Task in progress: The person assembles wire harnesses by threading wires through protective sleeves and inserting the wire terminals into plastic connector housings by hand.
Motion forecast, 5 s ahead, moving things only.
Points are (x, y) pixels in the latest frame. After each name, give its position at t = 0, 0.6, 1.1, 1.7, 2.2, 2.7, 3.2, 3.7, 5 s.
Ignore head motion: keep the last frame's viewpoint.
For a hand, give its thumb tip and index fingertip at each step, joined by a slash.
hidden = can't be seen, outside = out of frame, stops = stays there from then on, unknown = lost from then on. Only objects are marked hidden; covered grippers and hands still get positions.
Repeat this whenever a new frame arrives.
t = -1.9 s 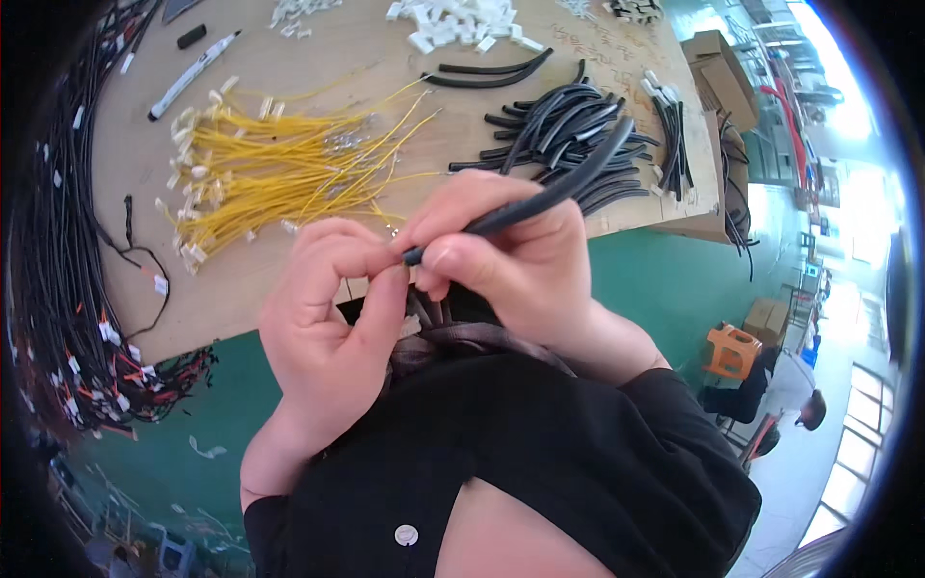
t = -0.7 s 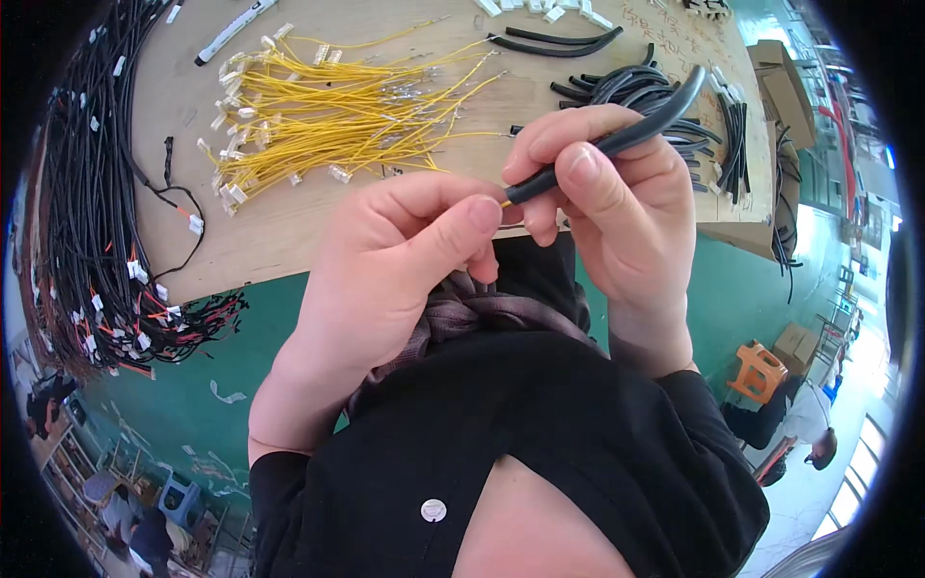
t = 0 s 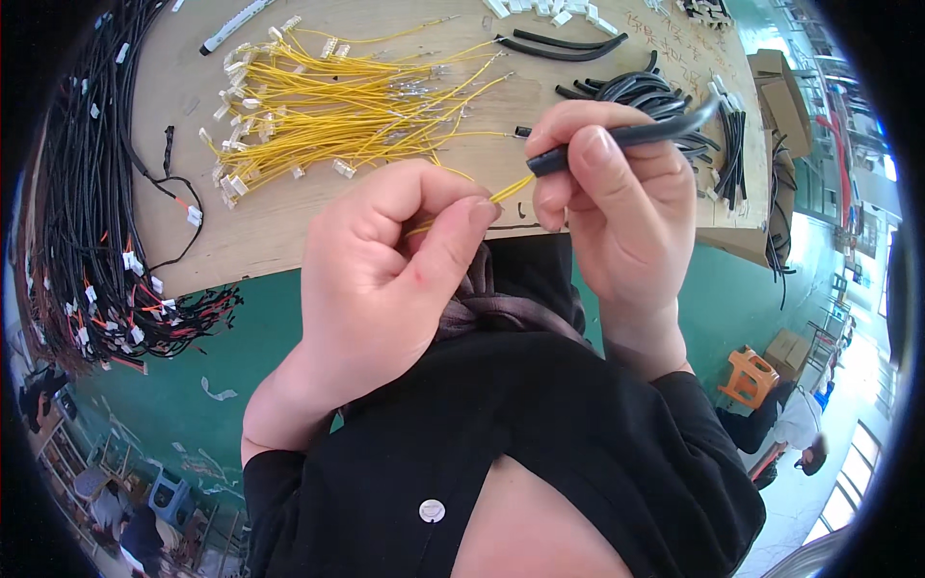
black protective sleeve: (636, 134) (620, 148) (620, 117) (616, 99) (624, 95) (679, 125) (649, 121) (612, 114) (694, 111)
yellow wire pair with terminals: (499, 195) (506, 204) (522, 209) (514, 180) (506, 184) (509, 167) (517, 183) hidden (514, 152)
left hand: (477, 213)/(479, 222) (475, 215)/(475, 225) (496, 221)/(506, 219) (493, 194)/(492, 175) (491, 180)/(491, 171) (496, 182)/(498, 159) (494, 205)/(489, 199) (471, 182)/(486, 197) (436, 217)/(476, 263)
right hand: (598, 132)/(553, 129) (581, 153)/(544, 147) (599, 132)/(541, 116) (534, 145)/(529, 128) (534, 133)/(529, 132) (523, 140)/(535, 147) (593, 103)/(532, 148) (550, 111)/(506, 136) (645, 60)/(583, 67)

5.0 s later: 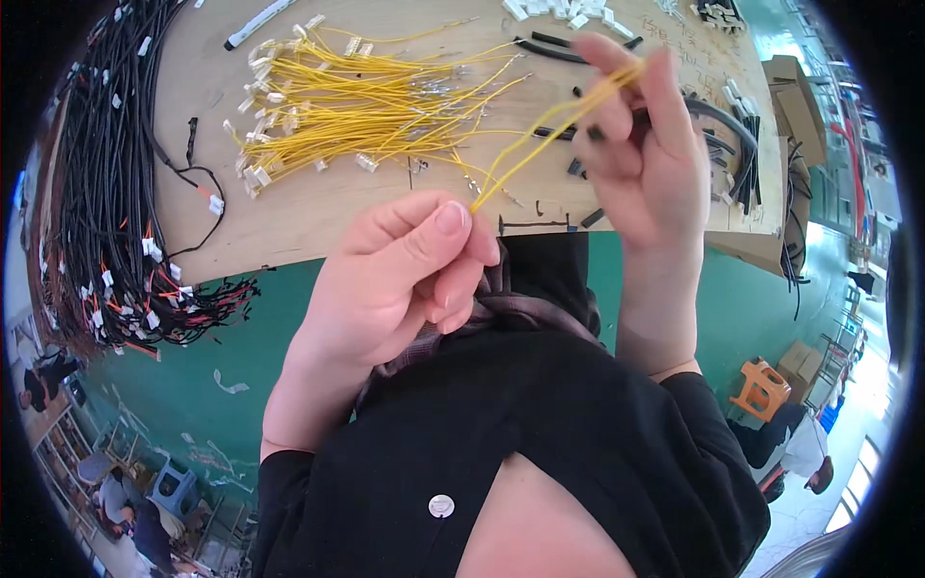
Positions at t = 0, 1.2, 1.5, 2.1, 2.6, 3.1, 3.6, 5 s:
black protective sleeve: (701, 108) (663, 224) (661, 217) (646, 179) (658, 132) (653, 131) (619, 107) (665, 135)
yellow wire pair with terminals: (528, 147) (529, 176) (514, 185) (499, 202) (450, 235) (455, 236) (452, 237) (440, 235)
left hand: (452, 209)/(490, 254) (484, 198)/(498, 176) (477, 199)/(487, 188) (488, 213)/(484, 203) (443, 188)/(460, 188) (462, 198)/(465, 197) (471, 204)/(468, 199) (447, 198)/(450, 192)
right hand: (653, 59)/(594, 66) (515, 193)/(505, 196) (518, 183)/(505, 161) (541, 159)/(500, 184) (616, 125)/(578, 99) (624, 123)/(581, 103) (565, 140)/(523, 143) (642, 124)/(572, 118)

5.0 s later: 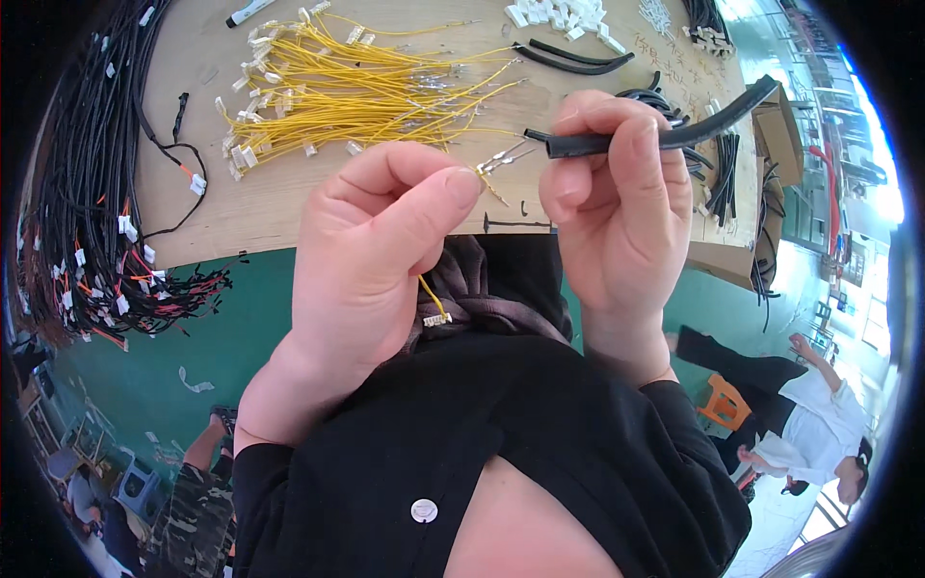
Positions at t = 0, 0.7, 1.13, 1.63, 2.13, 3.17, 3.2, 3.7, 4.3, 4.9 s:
black protective sleeve: (671, 139) (640, 132) (640, 137) (669, 138) (689, 132) (627, 140) (622, 139) (510, 187) (492, 230) (508, 226)
yellow wire pair with terminals: (448, 217) (421, 222) (479, 198) (533, 178) (522, 161) (627, 140) (622, 139) (616, 88) (529, 173) (506, 206)
left hand: (460, 180)/(461, 174) (488, 201)/(487, 201) (448, 115)/(507, 117) (513, 212)/(532, 206) (482, 198)/(511, 196) (507, 185)/(498, 151) (501, 181)/(491, 150) (391, 234)/(388, 222) (385, 266)/(390, 224) (467, 206)/(493, 207)
right hand: (650, 127)/(586, 116) (573, 147)/(535, 145) (519, 176)/(507, 176) (610, 137)/(566, 147) (642, 121)/(596, 125) (552, 156)/(522, 165) (537, 159)/(507, 170) (680, 82)/(620, 68) (565, 138)/(546, 142) (544, 181)/(516, 187)

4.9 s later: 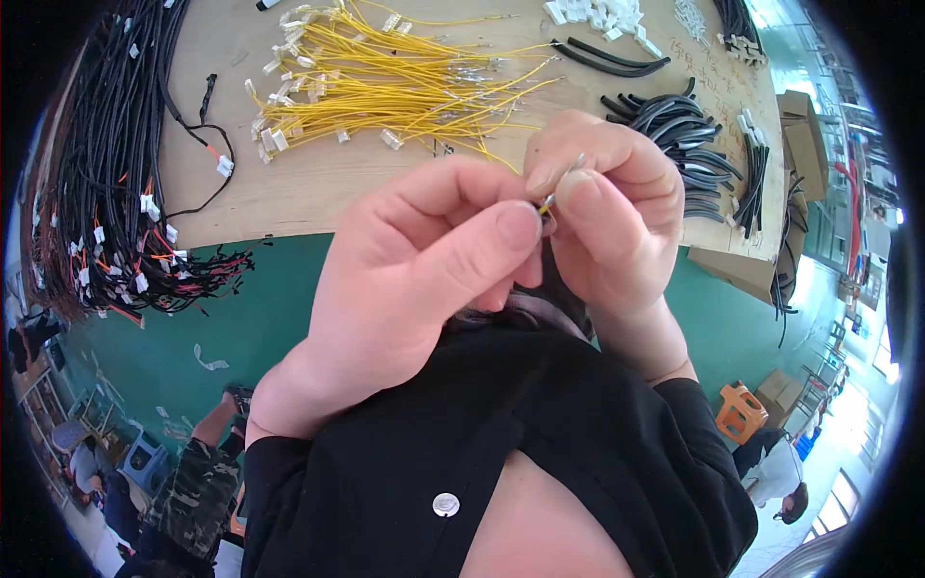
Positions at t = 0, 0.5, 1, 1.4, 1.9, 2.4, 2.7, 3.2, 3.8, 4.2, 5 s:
black protective sleeve: (546, 228) (533, 190) hidden hidden hidden hidden hidden hidden hidden hidden hidden
yellow wire pair with terminals: (545, 208) (545, 184) (543, 193) (528, 184) (542, 207) (536, 201) (535, 205) (508, 196) (496, 150) (511, 164) (517, 181)
white connector housing: hidden hidden hidden hidden hidden hidden hidden hidden (552, 4) (562, 110) (572, 154)
left hand: (507, 206)/(530, 207) (531, 208)/(536, 170) (521, 206)/(524, 189) (505, 194)/(505, 171) (531, 217)/(530, 205) (522, 220)/(517, 205) (529, 220)/(525, 210) (498, 207)/(504, 201) (483, 163)/(485, 158) (498, 178)/(504, 176) (504, 187)/(505, 186)
right hand: (586, 186)/(557, 189) (591, 161)/(565, 147) (582, 176)/(552, 155) (583, 150)/(555, 155) (589, 153)/(577, 138) (571, 177)/(562, 178) (566, 167)/(560, 173) (536, 165)/(525, 181) (565, 12)/outside (599, 102)/(558, 72) (593, 163)/(583, 113)

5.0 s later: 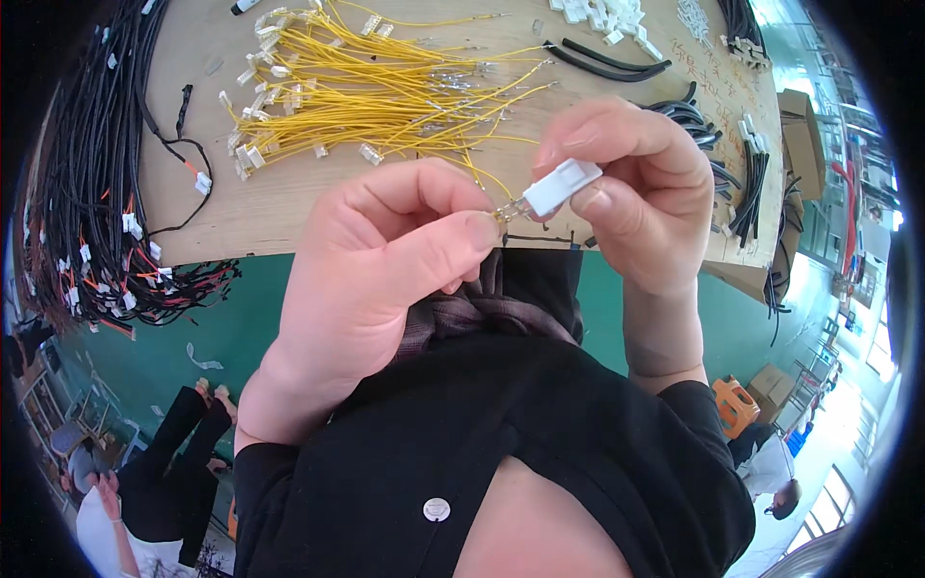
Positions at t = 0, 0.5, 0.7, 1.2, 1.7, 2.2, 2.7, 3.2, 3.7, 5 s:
yellow wire pair with terminals: (500, 217) (528, 231) (539, 237) hidden hidden hidden hidden (494, 183) hidden hidden
white connector housing: (561, 188) (546, 218) (570, 209) (552, 247) (531, 232) (553, 233) (503, 167) (470, 172) (499, 203) hidden
small white plastic clip: hidden hidden hidden hidden hidden outside (469, 26) (510, 163) (518, 205) hidden
left hand: (486, 226)/(487, 222) (515, 240)/(516, 237) (533, 247)/(535, 240) (522, 265)/(526, 267) (500, 247)/(506, 261) (524, 260)/(543, 224) (503, 210)/(510, 156) (432, 147)/(450, 144) (461, 183)/(461, 172) (346, 168)/(330, 141)
right hand: (584, 197)/(576, 141) (553, 231)/(562, 192) (610, 217)/(587, 163) (561, 272)/(575, 216) (544, 248)/(550, 201) outside outside (534, 191)/(528, 166) (516, 227)/(537, 210) (684, 154)/(690, 126)

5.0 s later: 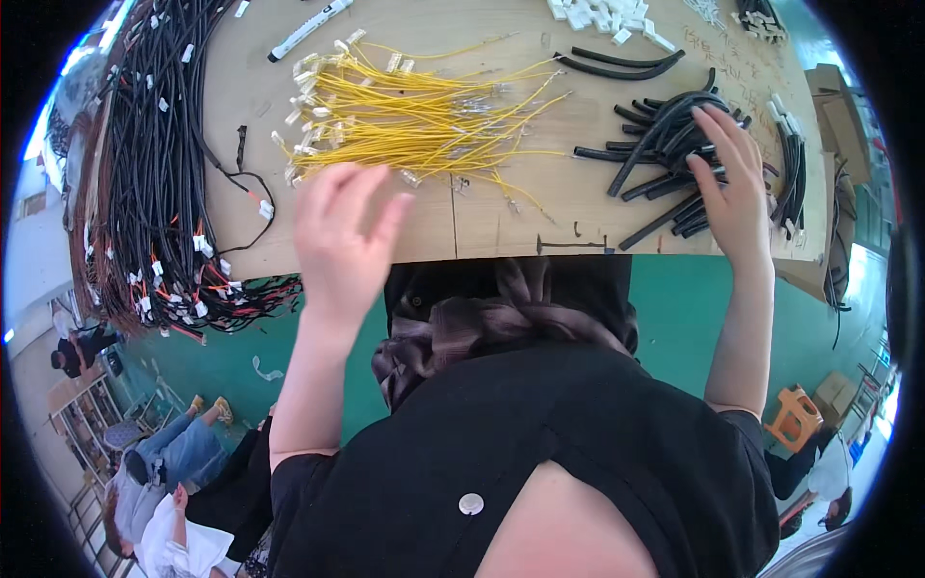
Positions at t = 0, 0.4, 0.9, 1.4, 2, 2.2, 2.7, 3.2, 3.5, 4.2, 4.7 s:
yellow wire pair with terminals: hidden (464, 137) (479, 163) (531, 188) (535, 214) (537, 224) (516, 208) (514, 207) (523, 217) (528, 226) (534, 219)
black protective sleeve: hidden hidden (660, 100) (590, 212) (627, 202) (644, 209) (628, 201) (677, 155) (674, 151) (680, 168) (671, 173)
left hand: (386, 193)/(367, 171) (418, 188)/(405, 184) (411, 218)/(433, 206) (464, 238)/(492, 221) (514, 241)/(523, 231) (520, 242)/(529, 233) (501, 219)/(508, 215) (493, 218)/(499, 210) (509, 233)/(509, 220) (510, 236)/(518, 221) (516, 228)/(519, 226)
right hand: (708, 148)/(709, 117) (711, 150)/(706, 132) (682, 118)/(685, 93) (569, 137)/(527, 155) (582, 174)/(536, 156) (615, 163)/(564, 153) (702, 127)/(593, 145) (785, 140)/(700, 130) (781, 143)/(698, 131) (776, 147)/(695, 146) (615, 173)/(618, 157)

